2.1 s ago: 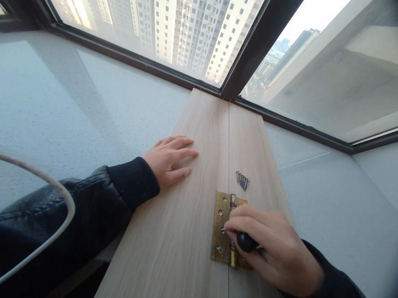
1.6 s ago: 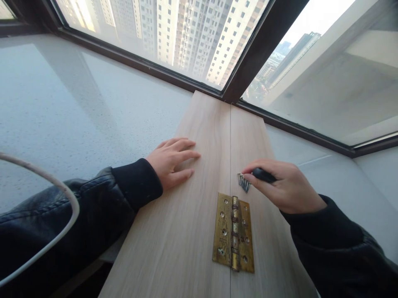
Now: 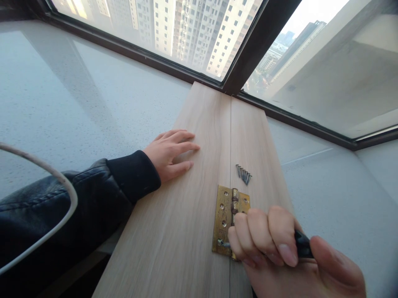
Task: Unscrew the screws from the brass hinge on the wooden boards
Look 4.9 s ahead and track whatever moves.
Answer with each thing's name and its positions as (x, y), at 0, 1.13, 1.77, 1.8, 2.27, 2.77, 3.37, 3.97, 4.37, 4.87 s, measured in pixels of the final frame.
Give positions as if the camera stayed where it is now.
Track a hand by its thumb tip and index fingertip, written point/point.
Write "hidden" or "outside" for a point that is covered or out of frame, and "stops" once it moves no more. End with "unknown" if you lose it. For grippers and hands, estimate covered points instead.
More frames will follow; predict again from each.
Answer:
black-handled screwdriver: (280, 246) hidden (273, 258) (279, 255) (280, 255) (260, 271) (277, 279) (270, 268) (266, 265) (273, 267)

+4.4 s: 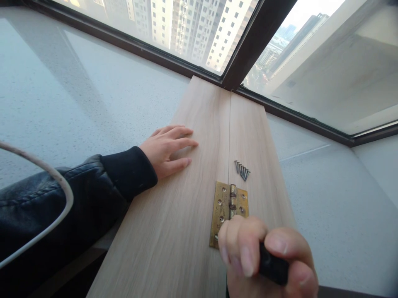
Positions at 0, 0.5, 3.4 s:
black-handled screwdriver: (264, 262) (271, 264) (277, 276)
right hand: (319, 262)/(285, 253) (333, 297)/(279, 252) unknown

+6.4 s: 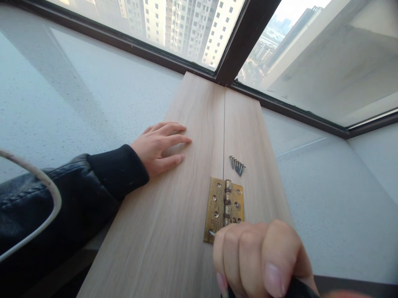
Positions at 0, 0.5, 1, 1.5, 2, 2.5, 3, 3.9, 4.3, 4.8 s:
black-handled screwdriver: (287, 290) (294, 285) (277, 258) (229, 258) (245, 255) (243, 256) (258, 255) (272, 184) (266, 178) (266, 177)
metal screw: (212, 233) (211, 234) (213, 234) (213, 234) (214, 233) (215, 232) (224, 238) (245, 187) (246, 181) (246, 177)
left hand: (183, 154)/(191, 142) (183, 155)/(191, 142) (183, 155)/(191, 142) (183, 155)/(191, 142) (183, 155)/(191, 142) (182, 155)/(191, 142) (182, 155)/(191, 142) (182, 154)/(191, 143) (183, 153)/(191, 142) (177, 141)/(178, 142)

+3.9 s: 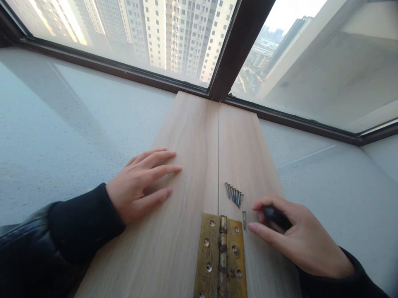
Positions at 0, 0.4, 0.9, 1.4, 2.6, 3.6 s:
black-handled screwdriver: (275, 217) (268, 208) (268, 208) (267, 207) (266, 185) (271, 160)
metal screw: (244, 220) (245, 211) (245, 206) (242, 203) stops
left hand: (169, 185)/(180, 170) (170, 184)/(180, 168) (162, 172)/(165, 170) (157, 173)/(130, 186) (153, 164)/(128, 178) (159, 166)/(138, 183)
right hand: (250, 218)/(255, 213) (246, 201)/(253, 212) (248, 199)/(253, 210) (245, 200)/(253, 211) (253, 177)/(257, 175) (263, 160)/(267, 156)

